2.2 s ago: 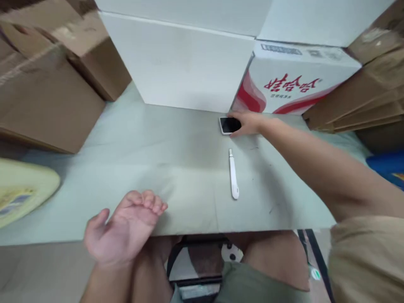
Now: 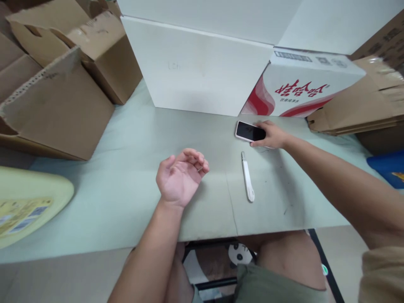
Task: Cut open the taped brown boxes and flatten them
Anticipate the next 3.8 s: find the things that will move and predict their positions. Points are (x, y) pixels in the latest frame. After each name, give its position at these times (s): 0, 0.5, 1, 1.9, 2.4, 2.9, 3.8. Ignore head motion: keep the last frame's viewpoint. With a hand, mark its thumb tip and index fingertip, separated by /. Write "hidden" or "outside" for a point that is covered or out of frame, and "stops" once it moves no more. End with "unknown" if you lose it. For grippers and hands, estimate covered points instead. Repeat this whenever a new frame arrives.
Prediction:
smartphone with white case: (254, 134) (252, 131) (251, 129) (249, 125) stops
small taped brown cardboard box: (47, 105) (47, 105) (47, 105) (23, 108) (156, 150) (215, 229) (212, 201)
left hand: (177, 153)/(195, 159) (163, 148)/(183, 156) (150, 145)/(172, 154) (95, 166)/(103, 174) outside/(0, 226) (41, 194)/(148, 164) (160, 160)/(175, 163)

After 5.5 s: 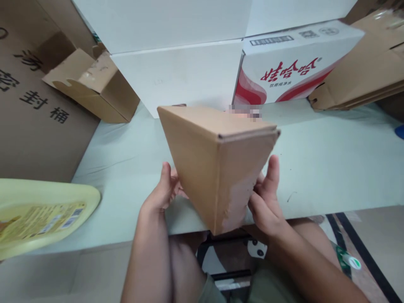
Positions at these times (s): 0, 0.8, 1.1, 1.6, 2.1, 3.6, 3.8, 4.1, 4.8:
small taped brown cardboard box: (215, 164) (212, 200) (209, 203) (210, 205) (211, 200) hidden (210, 165) (196, 170) (197, 178)
right hand: (245, 190)/(268, 159) (248, 226)/(230, 182) (239, 268)/(216, 217) (240, 271)/(227, 220) (244, 261)/(232, 207) unknown

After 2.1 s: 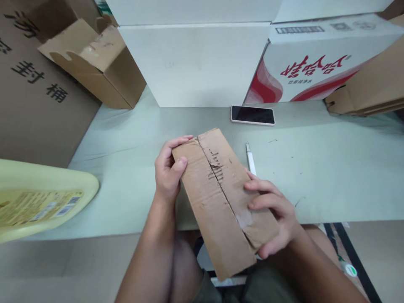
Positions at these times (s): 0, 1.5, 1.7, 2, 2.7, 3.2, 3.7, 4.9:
small taped brown cardboard box: (224, 200) hidden (220, 161) (206, 166) (208, 174) (212, 176) stops

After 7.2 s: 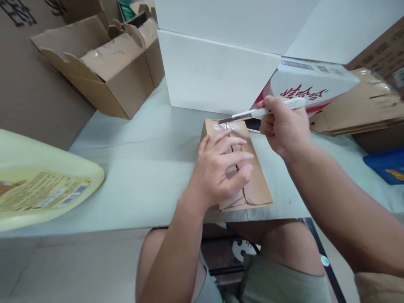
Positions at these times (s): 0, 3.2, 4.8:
white utility knife: (265, 111) (266, 167) (266, 167)
small taped brown cardboard box: (236, 165) (240, 166) (300, 226)
left hand: (243, 164)/(248, 166) (202, 163)/(200, 155) (212, 159)/(206, 147)
right hand: (260, 96)/(263, 109) (246, 200)/(257, 168) (339, 205)/(337, 197)

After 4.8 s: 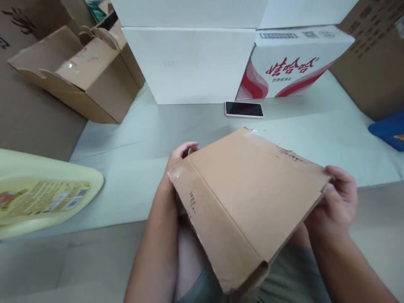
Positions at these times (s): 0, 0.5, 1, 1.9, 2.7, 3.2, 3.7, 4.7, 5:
small taped brown cardboard box: (243, 202) (219, 201) (235, 177) (254, 181) (400, 71) (357, 75) stops
small taped brown cardboard box: (82, 77) (82, 77) (82, 77) (82, 77) (82, 77) (82, 77) (82, 77) (183, 162) (200, 159)
right hand: (320, 179)/(321, 172) (291, 178)/(286, 171) (293, 179)/(303, 180) (301, 197)/(296, 194) (360, 129)/(360, 134) (305, 129)/(301, 127) (173, 121)/(165, 117) (236, 185)/(243, 190) (262, 193)/(262, 188)

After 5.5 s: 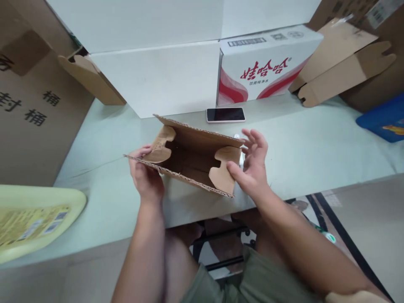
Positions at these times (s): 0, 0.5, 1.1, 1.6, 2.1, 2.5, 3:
small taped brown cardboard box: (193, 157) (204, 172) (218, 166) (189, 148) (197, 158) (209, 168) (205, 167)
left hand: (138, 158)/(148, 157) (158, 174)/(163, 170) (186, 162)/(194, 153) (150, 168)/(152, 161) (177, 186)/(191, 186) (201, 208)/(188, 179) (206, 213)/(208, 191)
right hand: (227, 162)/(243, 134) (256, 175)/(245, 164) (273, 172)/(259, 157) (251, 173)/(228, 157) (253, 190)/(232, 153) (260, 196)/(230, 173) (245, 167)/(242, 158)

